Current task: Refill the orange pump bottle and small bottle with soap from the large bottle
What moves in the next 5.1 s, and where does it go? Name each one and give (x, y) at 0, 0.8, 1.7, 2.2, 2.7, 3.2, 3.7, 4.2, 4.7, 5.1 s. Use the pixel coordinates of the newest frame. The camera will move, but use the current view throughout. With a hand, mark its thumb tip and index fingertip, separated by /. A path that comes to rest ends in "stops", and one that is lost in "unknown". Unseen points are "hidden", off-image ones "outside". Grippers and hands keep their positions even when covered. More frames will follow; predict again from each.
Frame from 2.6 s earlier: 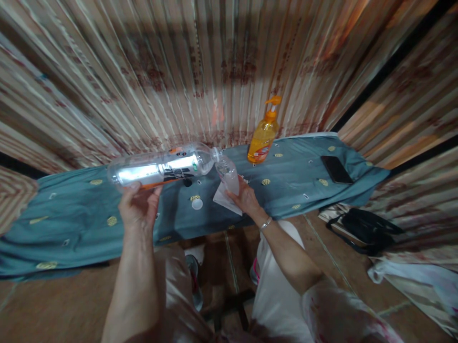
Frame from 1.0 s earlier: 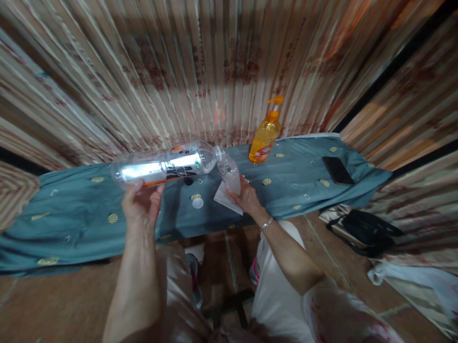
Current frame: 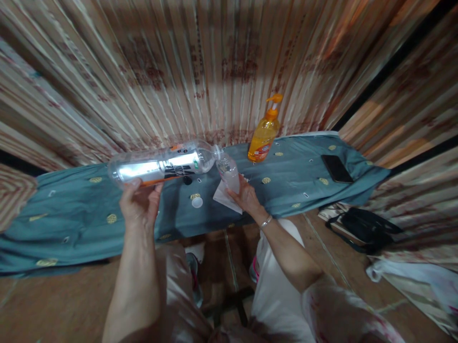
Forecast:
left hand: (145, 180)/(138, 174) (144, 180)/(139, 179) (145, 180)/(139, 177) (144, 179)/(136, 170) (144, 179)/(137, 170) (144, 179)/(138, 170) (144, 179)/(135, 167) stops

